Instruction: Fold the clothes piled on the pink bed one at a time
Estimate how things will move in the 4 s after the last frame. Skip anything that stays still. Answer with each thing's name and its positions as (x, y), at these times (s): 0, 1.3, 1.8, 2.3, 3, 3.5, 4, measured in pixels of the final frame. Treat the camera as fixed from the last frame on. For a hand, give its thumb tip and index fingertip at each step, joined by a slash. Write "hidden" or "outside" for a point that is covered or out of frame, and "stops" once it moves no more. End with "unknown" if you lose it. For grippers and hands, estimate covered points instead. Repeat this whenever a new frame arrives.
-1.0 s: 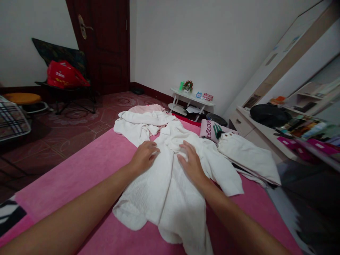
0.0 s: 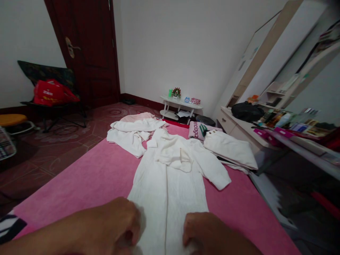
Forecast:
white buttoned blouse: (170, 184) (172, 180) (172, 180) (171, 181) (165, 191) (182, 177) (180, 176)
right hand: (195, 243)/(185, 239) (200, 171)/(198, 158) (200, 157)/(195, 160) (190, 163)/(193, 164) (156, 170)/(153, 167) (152, 183)/(151, 180) (153, 183)/(153, 178)

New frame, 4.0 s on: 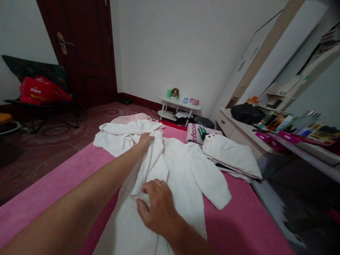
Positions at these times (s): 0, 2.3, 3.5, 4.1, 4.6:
white buttoned blouse: (175, 188) (167, 201) (158, 211) (151, 201) (152, 187)
left hand: (154, 132)/(153, 131) (155, 187)/(160, 173) (154, 150)/(158, 150) (133, 149)/(140, 147) (129, 157)/(131, 164)
right hand: (141, 201)/(142, 194) (215, 165)/(212, 163) (206, 229)/(202, 230) (174, 179)/(171, 176) (167, 145)/(171, 140)

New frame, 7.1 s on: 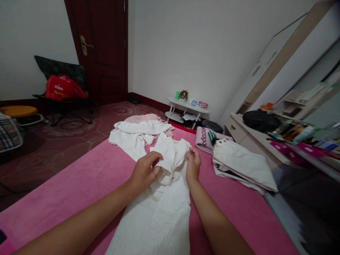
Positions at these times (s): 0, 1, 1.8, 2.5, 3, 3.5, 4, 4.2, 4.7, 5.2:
white buttoned blouse: (162, 195) (161, 199) (158, 202) (159, 204) (163, 206) (172, 225) (173, 187) (172, 179) (170, 183) (174, 178)
left hand: (157, 167)/(162, 162) (163, 161)/(163, 153) (147, 189)/(148, 188) (162, 181)/(169, 165) (130, 206)/(154, 203) (158, 209)/(153, 222) (161, 158)/(163, 150) (175, 183)/(180, 167) (170, 164)/(170, 153) (162, 155)/(164, 151)
right hand: (190, 154)/(188, 150) (164, 169)/(162, 168) (183, 183)/(175, 184) (172, 171)/(166, 161) (183, 222)/(170, 205) (185, 224)/(180, 226) (193, 167)/(197, 155) (168, 172)/(171, 158) (176, 164)/(179, 155) (154, 218)/(155, 186)

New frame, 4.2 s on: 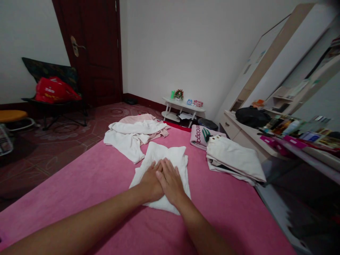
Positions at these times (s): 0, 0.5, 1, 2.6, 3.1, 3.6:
white buttoned blouse: (162, 174) (162, 178) (166, 174) hidden (246, 150) (242, 151)
left hand: (169, 179)/(173, 164) (164, 161)/(164, 152) (157, 154)/(158, 149) (156, 154)/(159, 153) (155, 154)/(159, 154) (144, 148)/(147, 145)
right hand: (161, 168)/(165, 156) (171, 161)/(173, 153) (149, 213)/(149, 182) unknown

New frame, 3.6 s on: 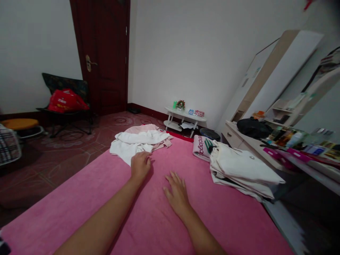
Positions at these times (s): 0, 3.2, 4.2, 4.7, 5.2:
white tank top: (135, 144) (159, 154) (168, 161) (214, 180) (186, 176)
left hand: (149, 158)/(152, 154) (150, 162)/(149, 154) (186, 182)/(189, 183) (224, 228)/(230, 227) (173, 159)/(173, 159)
right hand: (166, 188)/(165, 176) (181, 175)/(181, 165) (188, 170)/(175, 179) unknown

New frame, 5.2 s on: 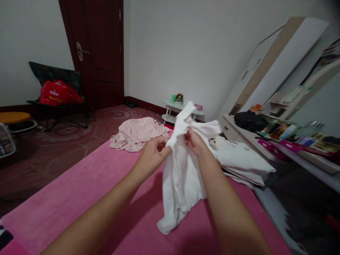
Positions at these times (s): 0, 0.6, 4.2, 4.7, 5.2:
white tank top: (183, 166) (169, 167) (164, 197) (159, 201) (161, 198)
left hand: (171, 150)/(170, 151) (172, 214)/(179, 193) unknown

